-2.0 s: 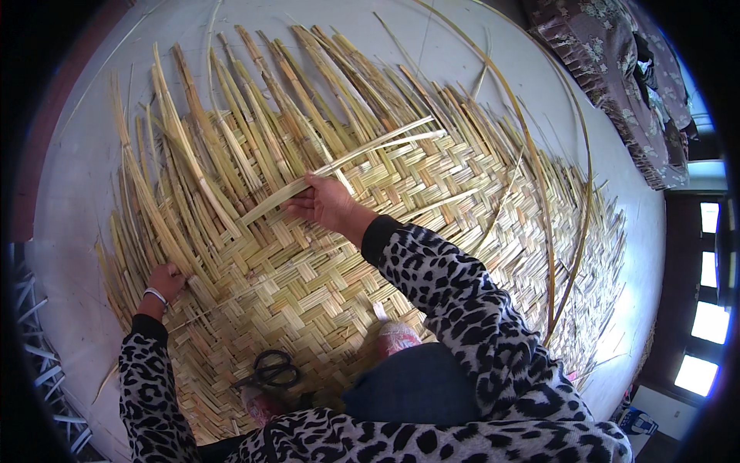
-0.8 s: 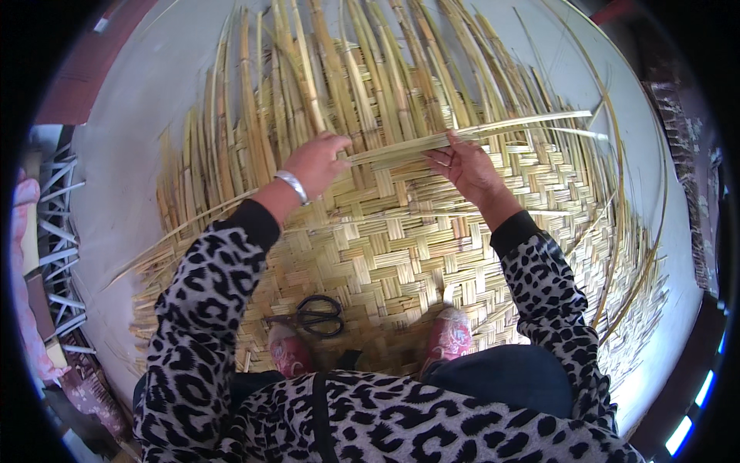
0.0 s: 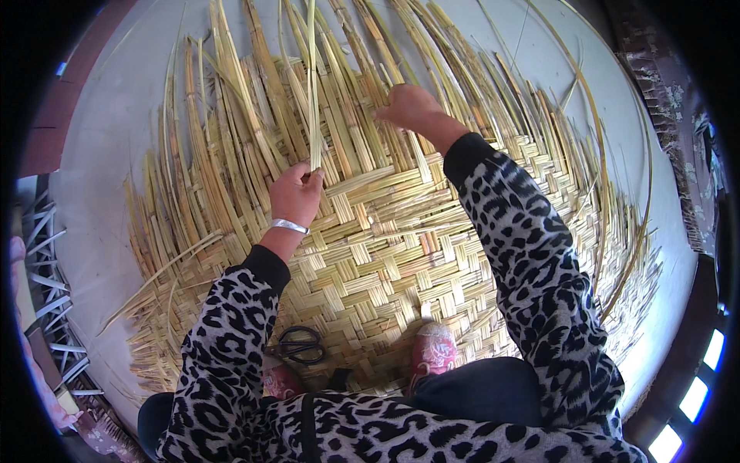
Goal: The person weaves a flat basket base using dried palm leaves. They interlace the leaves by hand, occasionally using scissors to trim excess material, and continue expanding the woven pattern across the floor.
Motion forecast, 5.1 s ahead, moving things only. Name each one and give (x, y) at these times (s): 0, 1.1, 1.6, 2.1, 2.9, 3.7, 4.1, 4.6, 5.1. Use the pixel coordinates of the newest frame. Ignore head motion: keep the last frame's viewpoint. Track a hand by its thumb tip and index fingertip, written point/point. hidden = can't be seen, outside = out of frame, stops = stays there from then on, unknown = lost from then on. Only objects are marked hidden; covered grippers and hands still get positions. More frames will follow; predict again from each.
flat pale weaving strip: (314, 145) (330, 150) (350, 151) (414, 146) (419, 149) (436, 137) (436, 131) (411, 114) (409, 116)
left hand: (320, 173)/(311, 176) (327, 181)/(317, 180) (328, 178)/(318, 181) (331, 176)/(318, 178) (382, 159)/(376, 153) (420, 143)/(413, 141) (422, 141)/(412, 140) (416, 134)/(409, 139) (415, 133)/(408, 137)
right hand: (375, 113)/(394, 107) (369, 115)/(361, 106) (392, 107)/(388, 98) (430, 141)/(428, 135) (441, 147)/(435, 132) (461, 138)/(453, 133) (480, 112)/(466, 111) (432, 103)/(435, 103) (443, 103)/(440, 101)

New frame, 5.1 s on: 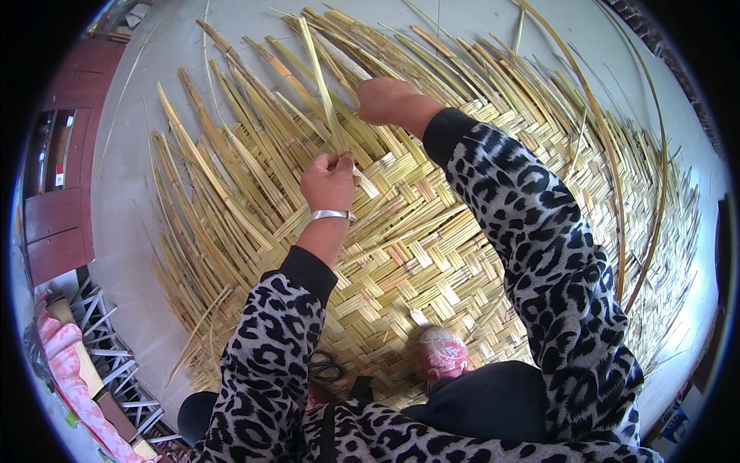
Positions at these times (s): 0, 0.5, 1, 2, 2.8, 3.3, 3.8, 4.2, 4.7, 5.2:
flat pale weaving strip: (339, 139) (336, 138) (334, 139) (330, 142) (370, 137) (394, 128) (392, 132) (409, 128) (421, 105) (390, 103)
left hand: (350, 153)/(348, 158) (349, 154)/(348, 161) (347, 155)/(346, 162) (344, 156)/(343, 160) (365, 153)/(360, 158) (364, 154)/(359, 156) (357, 158)/(352, 158) (369, 147)/(368, 140) (421, 123)/(407, 130) (404, 117)/(402, 126)
right hand: (369, 110)/(371, 107) (362, 107)/(360, 100) (370, 110)/(369, 104) (335, 120)/(355, 122) (384, 95)/(380, 95) (421, 111)/(414, 107) (426, 116)/(416, 108) (437, 115)/(428, 109) (457, 87)/(449, 84) (395, 94)/(394, 86)

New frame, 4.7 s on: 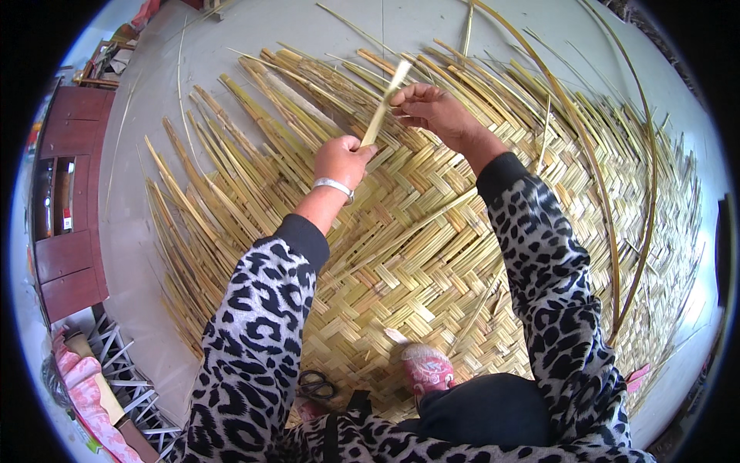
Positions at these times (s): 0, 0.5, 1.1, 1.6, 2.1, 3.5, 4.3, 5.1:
flat pale weaving strip: (372, 131) (338, 136) (344, 133) (364, 151) (389, 127) (389, 98) (391, 108) (278, 251)
left hand: (374, 149)/(363, 158) (353, 148)/(354, 156) (358, 140)/(355, 151) (366, 147)/(362, 145) (373, 175)/(355, 155) (401, 110)/(395, 121) (395, 115)/(387, 110) (367, 263)/(370, 250)
right hand: (400, 107)/(391, 105) (348, 123)/(349, 115) (333, 111)/(341, 111) (372, 111)/(366, 109) (395, 119)/(388, 114) (379, 66)/(395, 68) (381, 70)/(391, 74) (355, 188)/(338, 157)

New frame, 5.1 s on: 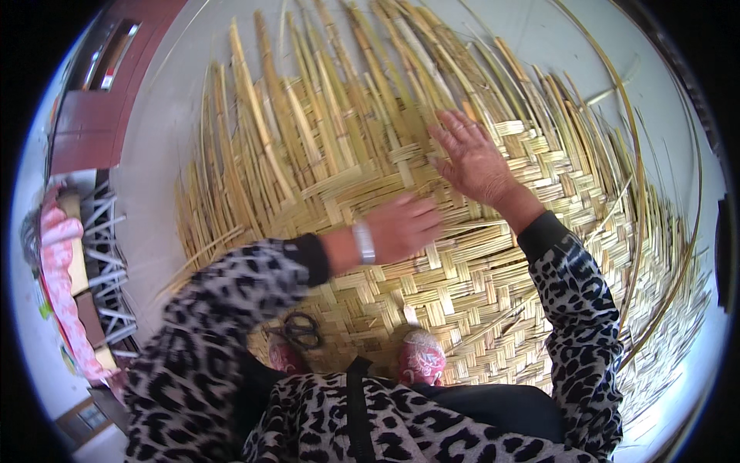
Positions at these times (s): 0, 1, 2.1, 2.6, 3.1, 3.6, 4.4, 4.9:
flat pale weaving strip: (335, 182) (222, 237) (243, 196) (240, 196) (247, 214) (232, 237) (209, 238) (218, 215)
left hand: (420, 234)/(428, 223) (205, 243)/(210, 244) (235, 210)/(234, 207) (235, 207)/(234, 203) (217, 221)/(225, 210) (224, 239)/(224, 234) (195, 246)/(196, 241) (216, 210)/(214, 213)
right hand: (442, 159)/(440, 123) (252, 216)/(249, 206) (244, 220)/(254, 220) (240, 218)/(249, 221) (246, 226)/(250, 218) (251, 223)/(253, 216) (221, 242)/(226, 236) (220, 233)/(228, 231)

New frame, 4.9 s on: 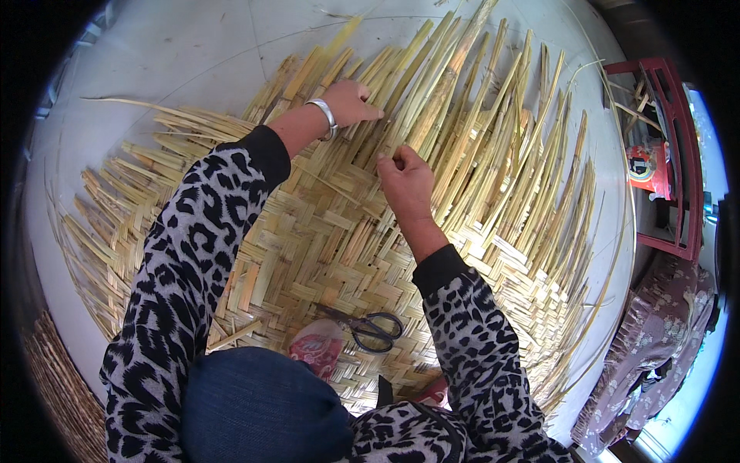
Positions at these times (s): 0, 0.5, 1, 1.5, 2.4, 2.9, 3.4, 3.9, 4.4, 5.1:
flat pale weaving strip: (395, 137) (396, 136) (366, 152) (322, 141) (335, 111) (341, 108) (345, 109) (353, 109) (355, 112) (329, 115)
left hand: (377, 116)/(356, 108) (386, 126)/(376, 107) (357, 122)/(359, 111) (308, 135)/(313, 129) (305, 99)/(306, 95) (299, 97)/(281, 93) (294, 100)/(298, 92) (321, 116)/(305, 105) (314, 128)/(300, 108) (310, 123)/(300, 109)
right hand: (381, 157)/(391, 167) (380, 154)/(389, 164) (371, 165)/(373, 157) (373, 165)/(380, 158) (319, 134)/(327, 137) (322, 137)/(333, 144) (324, 137)/(329, 141) (326, 132)/(333, 143) (328, 132)/(334, 141) (315, 137)/(316, 129)

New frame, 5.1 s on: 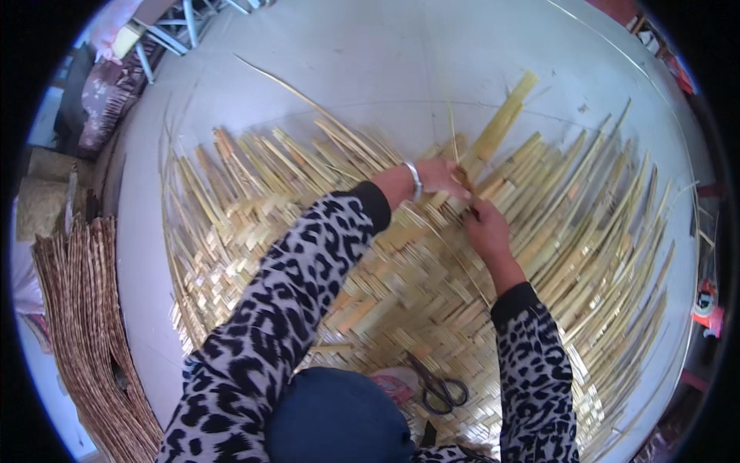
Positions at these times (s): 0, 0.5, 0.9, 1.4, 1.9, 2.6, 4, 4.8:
flat pale weaving strip: (465, 185) (433, 180) (418, 181) (475, 240) (475, 240) (475, 240) hidden hidden
thin pale leaf strip: (451, 255) (451, 255) (451, 255) hidden hidden (597, 387) (586, 365) hidden
left hand: (464, 196)/(454, 177) (436, 175)/(436, 169) (421, 177)/(421, 170) (439, 263)/(451, 250) (421, 239)/(420, 230) (380, 198)/(384, 187) (492, 302)/(505, 294) (551, 414)/(559, 407)
right hand: (462, 210)/(464, 202) (466, 211)/(465, 204) (466, 232)/(468, 214) (477, 312)/(483, 300) (500, 334)/(504, 332) (600, 408)/(601, 406) outside unknown

